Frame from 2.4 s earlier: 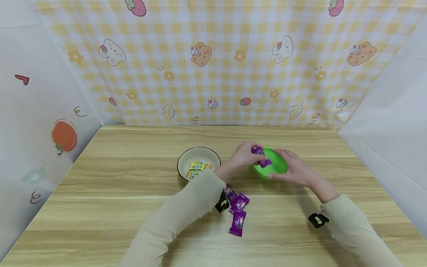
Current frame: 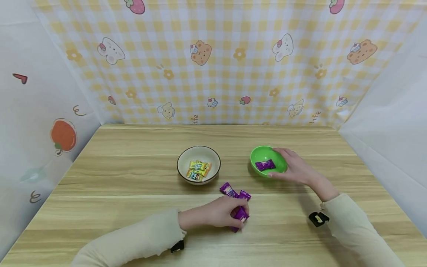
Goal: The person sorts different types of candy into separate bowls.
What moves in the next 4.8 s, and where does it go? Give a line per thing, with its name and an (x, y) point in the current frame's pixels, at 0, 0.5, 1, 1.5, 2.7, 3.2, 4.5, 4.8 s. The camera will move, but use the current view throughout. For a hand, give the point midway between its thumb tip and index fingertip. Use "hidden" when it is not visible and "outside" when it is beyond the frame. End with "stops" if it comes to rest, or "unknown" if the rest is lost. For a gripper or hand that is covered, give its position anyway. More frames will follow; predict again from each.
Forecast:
purple wrapped candy: (240, 217) (242, 210) (246, 184) (254, 167) (269, 165) stops
left hand: (244, 223) (246, 209) (249, 182) (256, 164) (263, 163) (249, 188) (246, 205) (245, 206)

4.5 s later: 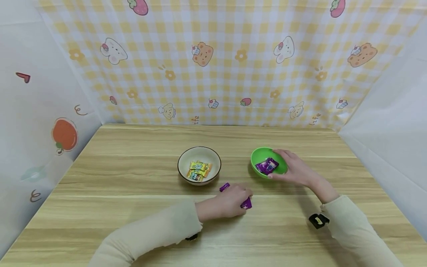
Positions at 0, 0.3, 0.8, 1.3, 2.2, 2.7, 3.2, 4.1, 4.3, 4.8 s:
purple wrapped candy: (246, 203) (244, 202) (243, 202) (246, 197) (255, 168) (264, 161) (267, 166) stops
purple wrapped candy: (225, 188) (225, 188) (225, 188) (225, 188) (225, 188) (225, 188) (225, 188) (235, 200) (237, 201) (238, 200)
left hand: (246, 206) (245, 206) (246, 206) (250, 197) (259, 166) (263, 157) (259, 165) (233, 201) (231, 202) (235, 204)

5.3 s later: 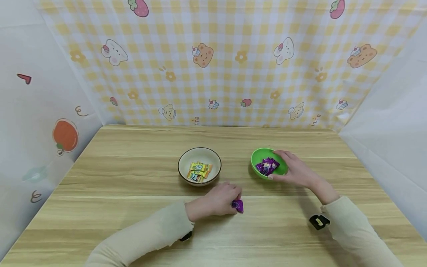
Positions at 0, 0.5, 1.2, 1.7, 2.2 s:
purple wrapped candy: (237, 205) (239, 201) (246, 180) (252, 166) (260, 159)
left hand: (234, 209) (238, 206) (248, 185) (255, 170) (261, 162)

